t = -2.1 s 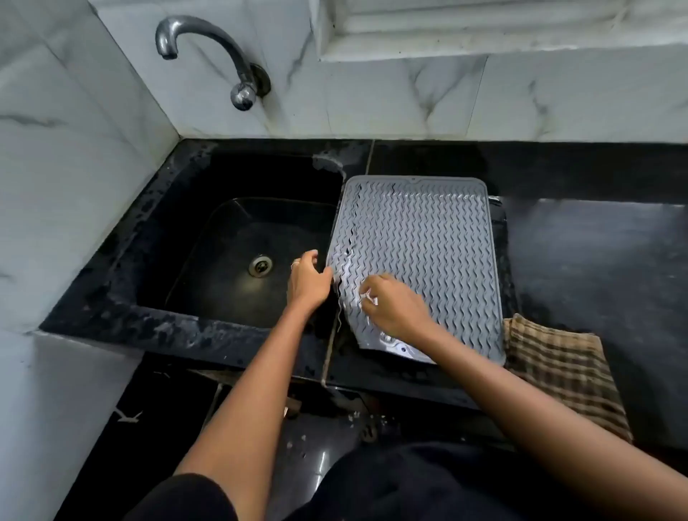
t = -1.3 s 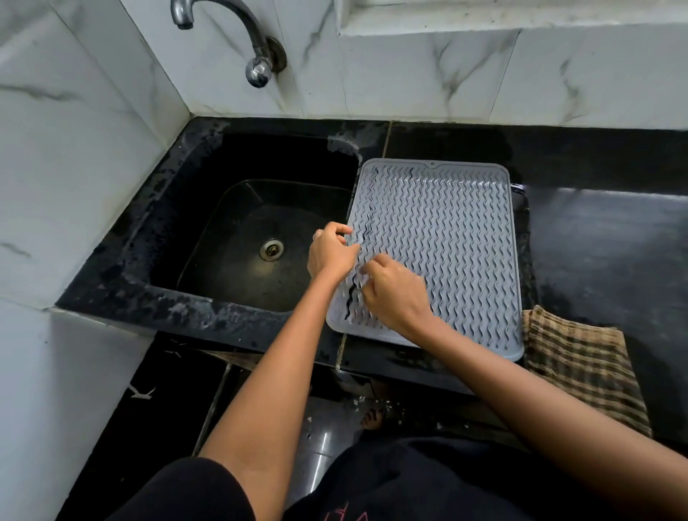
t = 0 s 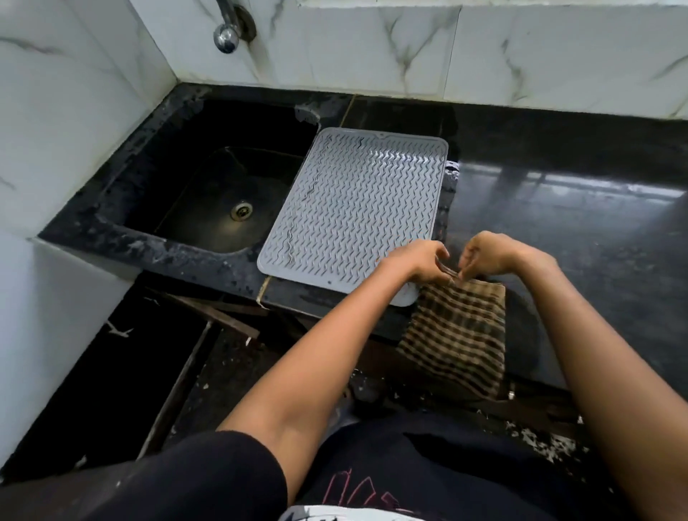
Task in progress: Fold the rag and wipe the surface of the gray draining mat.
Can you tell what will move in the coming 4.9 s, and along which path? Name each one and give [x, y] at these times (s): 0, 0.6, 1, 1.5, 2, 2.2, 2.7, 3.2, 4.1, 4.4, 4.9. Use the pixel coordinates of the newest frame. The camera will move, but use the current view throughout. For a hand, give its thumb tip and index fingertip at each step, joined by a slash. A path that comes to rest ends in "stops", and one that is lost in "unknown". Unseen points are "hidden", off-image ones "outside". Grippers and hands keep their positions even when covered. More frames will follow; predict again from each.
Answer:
brown checkered rag: [457, 331] [460, 323] [425, 171] [388, 217] [389, 224] [392, 205] [383, 181] [414, 127] [421, 128] [447, 130] [412, 131]
left hand: [454, 283]/[445, 259] [458, 296]/[441, 282] [404, 190]/[402, 171] [356, 207]/[356, 195] [402, 245]/[400, 210] [397, 206]/[393, 213] [372, 154]/[393, 191] [378, 151]/[372, 133] [378, 151]/[362, 132] [377, 150]/[362, 131] [381, 151]/[382, 131]
right hand: [460, 279]/[461, 273] [474, 298]/[488, 285] [442, 190]/[442, 172] [415, 200]/[414, 185] [414, 218]/[406, 208] [438, 187]/[443, 178] [376, 189]/[387, 164] [414, 142]/[426, 112] [430, 138]/[413, 128] [454, 143]/[434, 136] [410, 151]/[402, 136]

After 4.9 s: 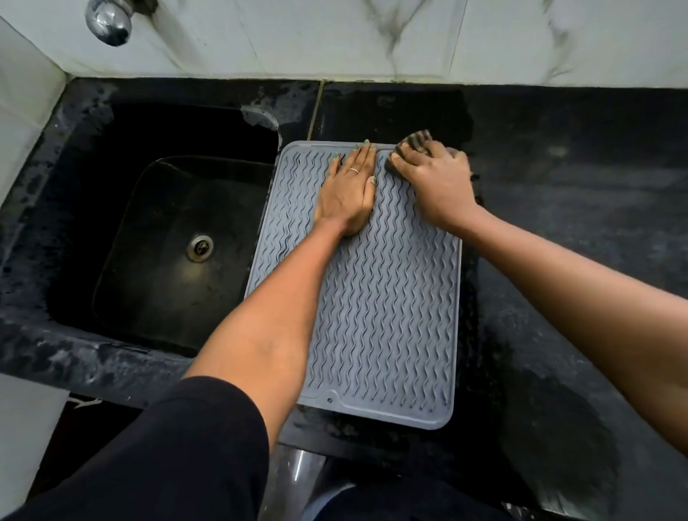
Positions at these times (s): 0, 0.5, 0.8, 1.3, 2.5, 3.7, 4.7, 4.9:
brown checkered rag: [417, 154] [447, 164] [445, 165] [425, 243] [431, 204] [435, 223] [429, 169] [440, 182]
left hand: [372, 176]/[370, 144] [378, 180]/[382, 143] [378, 180]/[386, 148] [378, 179]/[387, 147] [377, 199]/[379, 166] [387, 229]/[380, 184] [381, 221]/[379, 186] [379, 221]/[379, 185]
right hand: [414, 177]/[400, 154] [450, 148]/[440, 139] [431, 193]/[423, 156] [431, 226]/[414, 215] [422, 212]/[411, 191] [441, 198]/[438, 198] [426, 189]/[431, 148] [421, 214]/[426, 163]

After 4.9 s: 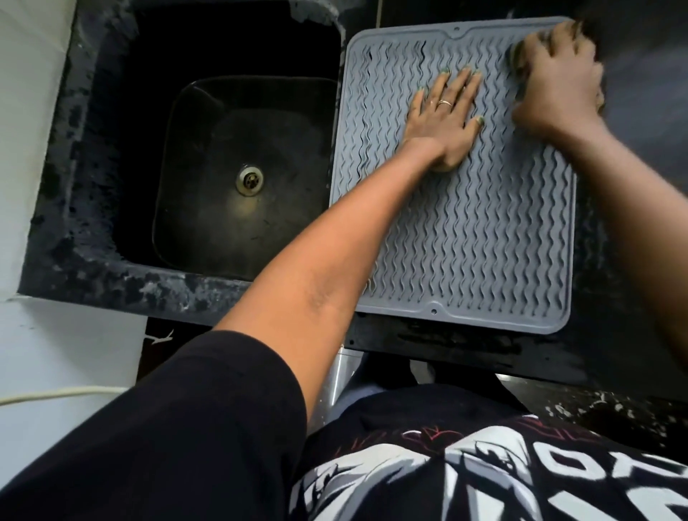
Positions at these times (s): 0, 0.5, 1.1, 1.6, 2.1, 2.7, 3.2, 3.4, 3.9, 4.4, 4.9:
brown checkered rag: [554, 59] [539, 256] [492, 262] [542, 105] [521, 320] [496, 45] [477, 80] [468, 170] [493, 82] [474, 33] [453, 221]
left hand: [475, 117]/[472, 73] [476, 120]/[473, 76] [453, 154]/[458, 112] [462, 173]/[458, 124] [464, 174]/[458, 124] [439, 71]/[435, 35] stops
right hand: [525, 104]/[535, 37] [524, 235]/[497, 220] [498, 278]/[499, 249] [553, 132]/[535, 88] [541, 343]/[507, 311] [474, 25]/[475, 6] [470, 88]/[469, 71] [463, 177]/[459, 174] [475, 81]/[464, 64] [484, 30]/[476, 5] [463, 226]/[455, 217]

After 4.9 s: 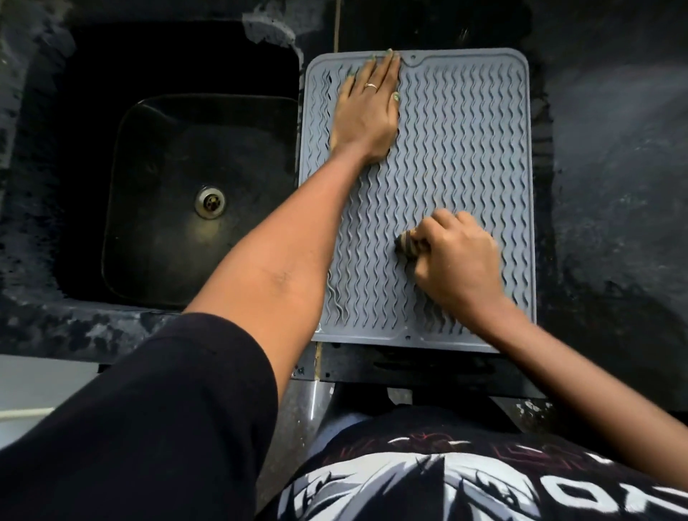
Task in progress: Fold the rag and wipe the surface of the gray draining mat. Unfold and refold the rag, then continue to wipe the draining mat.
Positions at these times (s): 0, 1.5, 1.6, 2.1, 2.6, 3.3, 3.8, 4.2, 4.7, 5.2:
brown checkered rag: [421, 245] [438, 344] [443, 354] [533, 360] [471, 334] [529, 264] [461, 241] [480, 200] [486, 227] [483, 252]
left hand: [393, 95]/[392, 57] [402, 177]/[392, 133] [401, 176]/[393, 133] [404, 180]/[396, 135] [451, 253]/[462, 197] [467, 203]/[475, 220] [452, 221]/[459, 208] [453, 187]/[427, 154] [459, 223]/[468, 206] [427, 187]/[456, 225]
right hand: [431, 250]/[423, 241] [446, 347]/[438, 342] [450, 356]/[440, 352] [538, 353]/[516, 355] [481, 341]/[457, 336] [529, 266]/[500, 205] [473, 245]/[472, 179] [482, 196]/[508, 180] [524, 161]/[507, 159] [579, 211]/[517, 202]

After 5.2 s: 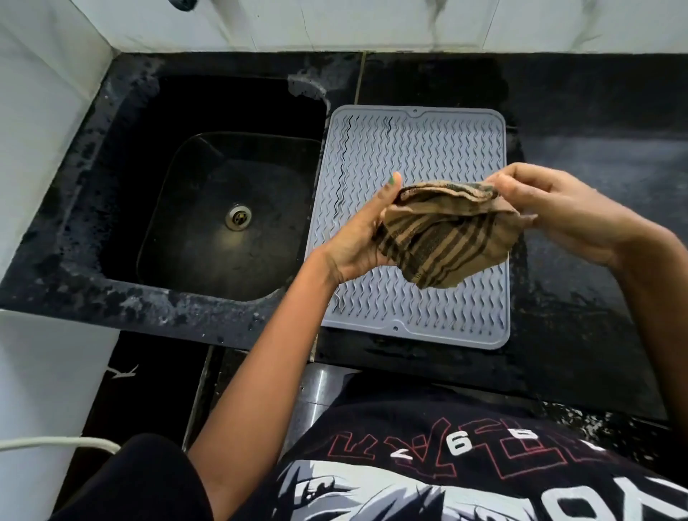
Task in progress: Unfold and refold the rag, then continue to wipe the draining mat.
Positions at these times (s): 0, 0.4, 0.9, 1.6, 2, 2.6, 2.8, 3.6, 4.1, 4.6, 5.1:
brown checkered rag: [449, 232] [456, 248] [436, 216] [469, 205] [477, 197] [431, 187] [443, 141] [389, 99] [393, 124] [383, 182] [386, 122]
left hand: [408, 180]/[432, 217] [446, 230]/[446, 244] [426, 186]/[423, 197] [442, 201]/[433, 158] [443, 222]/[442, 198] [411, 155]/[428, 175] [391, 119]/[394, 130] [367, 108]/[363, 99] [379, 134]/[381, 107] [383, 130]/[385, 105] [375, 135]/[373, 107]
right hand: [502, 186]/[476, 198] [465, 172]/[452, 209] [469, 217]/[445, 181] [475, 165]/[483, 157] [488, 153]/[484, 126] [411, 206]/[421, 145] [428, 136]/[438, 125] [395, 93]/[393, 81] [395, 128]/[400, 114] [389, 187]/[387, 178] [385, 136]/[395, 114]

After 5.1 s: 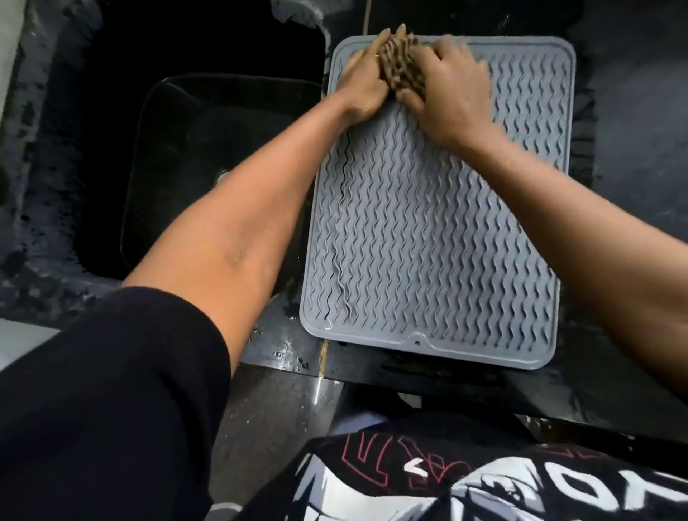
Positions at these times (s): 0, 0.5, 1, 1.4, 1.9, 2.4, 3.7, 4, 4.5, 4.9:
brown checkered rag: [409, 64] [373, 296] [427, 126] [405, 319] [424, 211] [363, 183] [399, 201] [372, 325] [355, 244] [332, 342]
left hand: [392, 82]/[389, 38] [399, 68]/[411, 30] [404, 80]/[410, 37] [406, 79]/[409, 37] [406, 81]/[409, 38] [402, 66]/[411, 41] [370, 134]/[380, 92] stops
right hand: [407, 87]/[421, 51] [390, 324]/[386, 308] [424, 134]/[419, 104] [421, 333]/[391, 311] [439, 216]/[414, 193] [371, 179]/[357, 166] [378, 202]/[360, 170] [347, 346]/[321, 335] [341, 267]/[327, 231] [327, 344]/[304, 340]

